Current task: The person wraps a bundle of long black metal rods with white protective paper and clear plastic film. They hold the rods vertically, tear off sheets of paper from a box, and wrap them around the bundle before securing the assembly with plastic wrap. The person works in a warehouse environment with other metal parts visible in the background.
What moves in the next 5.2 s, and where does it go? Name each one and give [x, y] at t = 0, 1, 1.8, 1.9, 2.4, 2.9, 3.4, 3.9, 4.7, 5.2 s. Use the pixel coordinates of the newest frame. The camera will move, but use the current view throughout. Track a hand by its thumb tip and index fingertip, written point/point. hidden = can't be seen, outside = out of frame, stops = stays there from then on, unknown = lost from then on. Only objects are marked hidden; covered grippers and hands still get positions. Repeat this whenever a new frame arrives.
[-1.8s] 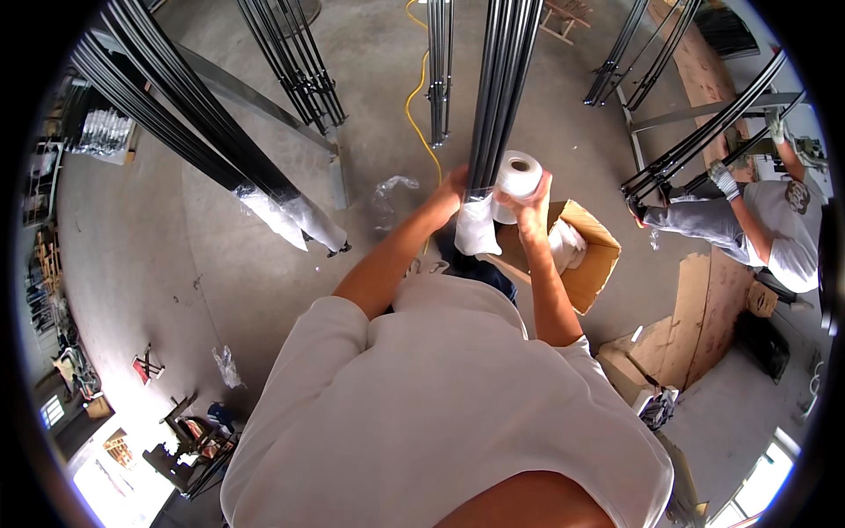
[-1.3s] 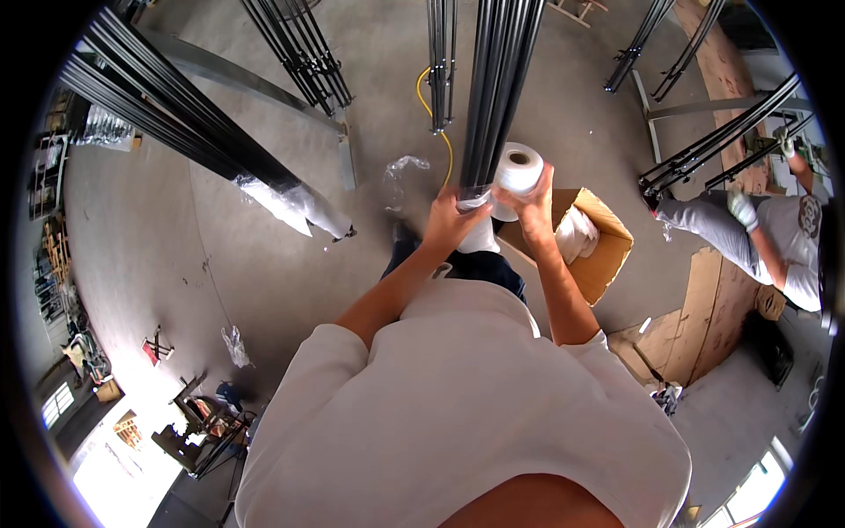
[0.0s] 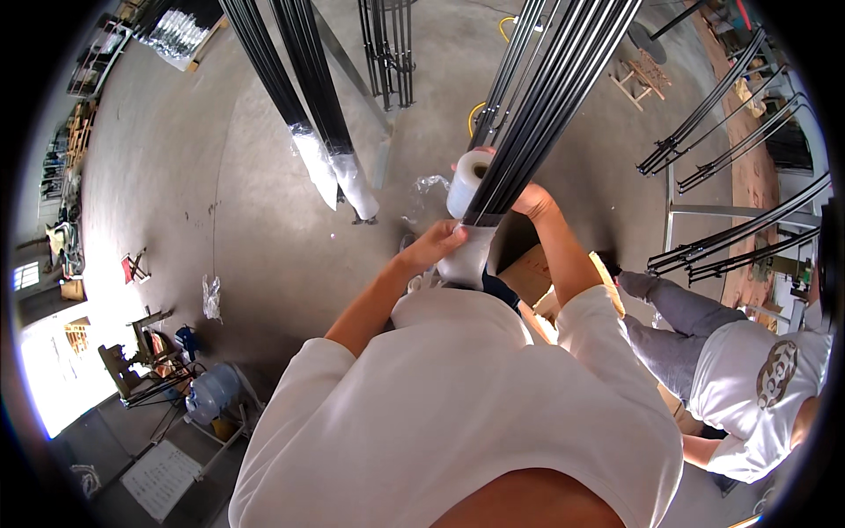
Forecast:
roll of clear plastic film: [469, 182] [442, 191] [438, 170] [427, 173] [445, 251] [478, 261] [523, 245] [521, 235] [506, 199] [439, 173]
black rod bundle with white-wrapped end: [548, 106] [558, 94] [544, 88] [533, 90] [529, 101] [529, 101] [518, 151] [516, 143] [512, 133] [500, 127]
left hand: [463, 232]/[482, 237] [445, 234]/[433, 191] [453, 195]/[423, 164] [444, 199]/[412, 167] [447, 290]/[424, 227] [460, 204]/[470, 182] [511, 191]/[522, 197] [508, 187]/[516, 193] [494, 187]/[498, 190] [450, 215]/[441, 166]
right hand: [483, 180]/[469, 159] [460, 199]/[433, 158] [464, 201]/[465, 184] [464, 198]/[461, 182] [481, 245]/[498, 221] [455, 275]/[500, 236] [535, 239]/[544, 226] [509, 219]/[543, 211] [492, 201]/[503, 164] [467, 187]/[448, 162]

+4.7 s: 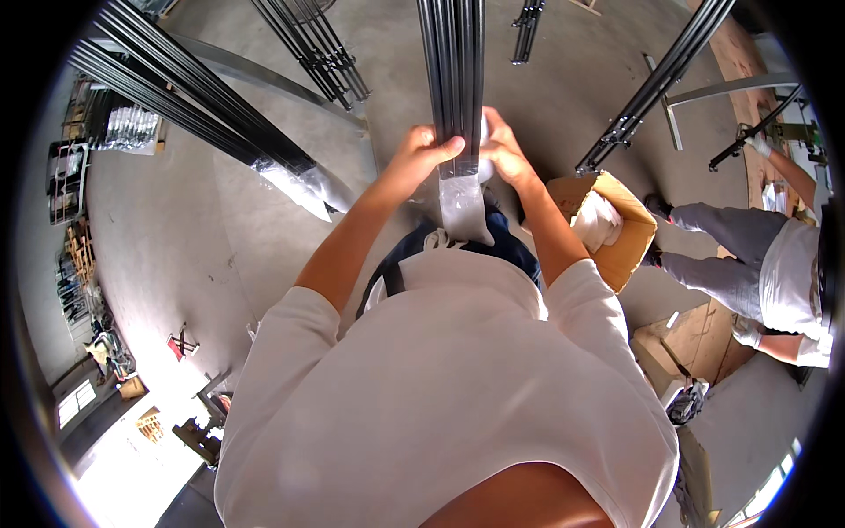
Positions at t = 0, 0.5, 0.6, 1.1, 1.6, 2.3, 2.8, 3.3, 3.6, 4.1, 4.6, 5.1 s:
roll of clear plastic film: [485, 148] [404, 150] [404, 151] [399, 155] [372, 198] [436, 237] [463, 253] [432, 254] [395, 239] [446, 207] [392, 188] [362, 199]
black rod bundle with white-wrapped end: [454, 79] [440, 79] [440, 79] [450, 74] [448, 72] [437, 81] [437, 76] [422, 87] [422, 77] [432, 7] outside [214, 14]
left hand: [459, 141]/[467, 143] [431, 186]/[407, 142] [428, 183]/[412, 144] [414, 184]/[411, 146] [366, 239]/[384, 183] [419, 271]/[437, 219] [445, 281]/[474, 251] [418, 284]/[436, 234] [393, 273]/[393, 209] [436, 245]/[446, 175] [392, 218]/[396, 167] [365, 221]/[361, 175]
right hand: [469, 155]/[468, 114] [434, 152]/[410, 135] [448, 146]/[420, 132] [430, 174]/[425, 159] [427, 179]/[417, 157] [406, 179]/[406, 181] [404, 163]/[405, 163] [415, 153]/[389, 169] [409, 158]/[402, 163] outside outside [213, 44]/[210, 44]

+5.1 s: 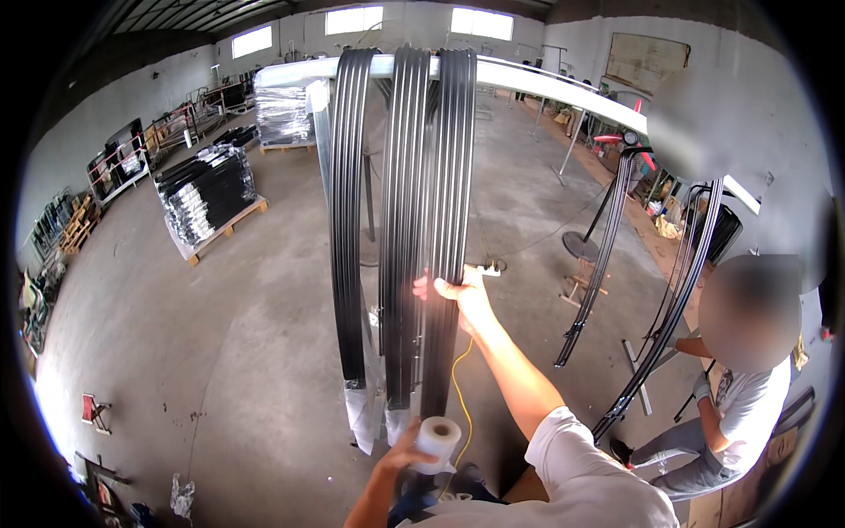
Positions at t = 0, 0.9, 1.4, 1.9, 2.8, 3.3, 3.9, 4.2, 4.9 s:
roll of clear plastic film: [436, 444] [455, 452] [552, 461] [651, 390] [642, 390] [583, 393] [574, 370] [594, 359] [580, 364]
black rod bundle with white-wrapped end: [446, 251] [466, 268] stops
bundle of bare black rods: [680, 304] [680, 304] [680, 304] [710, 299] [702, 266] [644, 241] [601, 239] [639, 235] [621, 235]
left hand: [436, 461]/[437, 425] [455, 487]/[451, 411] [553, 487]/[562, 423] [650, 404]/[648, 362] [639, 405]/[644, 375] [581, 414]/[584, 370] [556, 399]/[582, 364] [575, 382]/[604, 350] [560, 380]/[594, 358]
right hand: [437, 274]/[430, 269] outside [701, 351]/[701, 347] [700, 329]/[681, 322] [675, 312]/[668, 307] [620, 303]/[612, 300] [645, 254]/[648, 228] [671, 145]/[672, 111] [662, 149]/[660, 114]

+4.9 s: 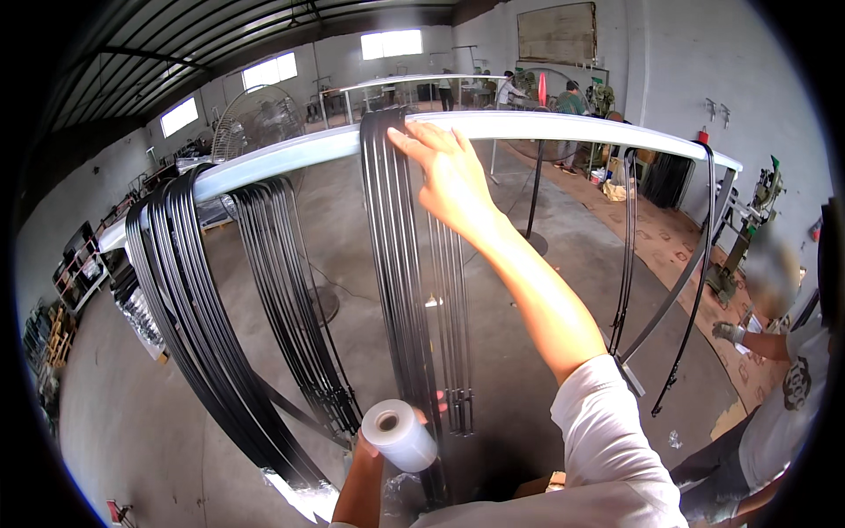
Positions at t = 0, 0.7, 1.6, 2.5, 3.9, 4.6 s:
roll of clear plastic film: [399, 434] [409, 435] [387, 420] [383, 440] [463, 424] [507, 400]
bundle of bare black rods: [400, 297] [411, 298] [392, 315] stops
single bent black rod: hidden hidden hidden hidden [558, 188] [605, 232]
left hand: [372, 453]/[421, 424] [385, 460]/[430, 420] [363, 417]/[396, 384] [363, 448]/[395, 392] [470, 454]/[463, 405] [506, 431]/[515, 362]
right hand: [431, 168]/[403, 129] [429, 162]/[414, 120] [377, 173]/[396, 119] [500, 408]/[506, 414] [552, 177]/[543, 191] [599, 239]/[593, 245]

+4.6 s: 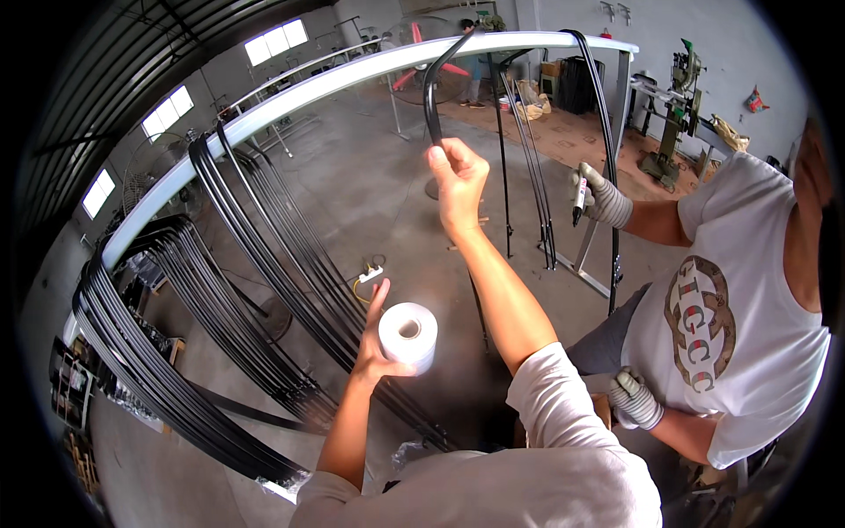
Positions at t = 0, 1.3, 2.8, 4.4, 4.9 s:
roll of clear plastic film: [407, 338] [486, 337] [484, 468] [98, 224] [108, 190]
single bent black rod: [437, 139] [600, 170] hidden hidden [229, 190]
left hand: [412, 369]/[406, 298] [477, 369]/[490, 298] [460, 469]/[476, 453] [147, 365]/[129, 334] [122, 223]/[103, 222]
right hand: [431, 147]/[429, 156] [591, 182]/[602, 166] [476, 469]/[509, 452] [99, 260]/[108, 199] [106, 219]/[133, 161]

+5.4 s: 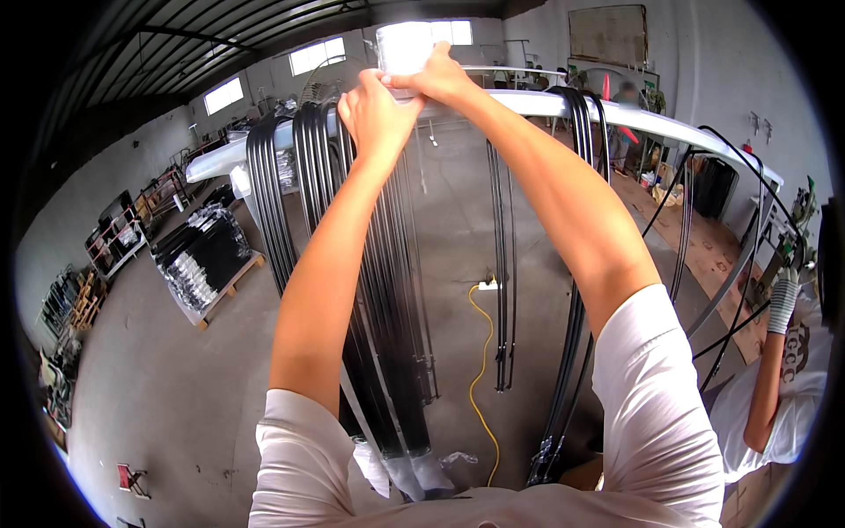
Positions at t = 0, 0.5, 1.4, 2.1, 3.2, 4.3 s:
left hand: [421, 97]/[380, 77] [425, 99]/[371, 74] [610, 501]/[610, 501] [569, 513]/[574, 510] [590, 516]/[592, 513] [576, 492]/[574, 492]
right hand: [383, 86]/[445, 51] [408, 58]/[455, 48] [594, 518]/[591, 517] [580, 506]/[578, 505] [608, 507]/[604, 501] [605, 505]/[599, 495]

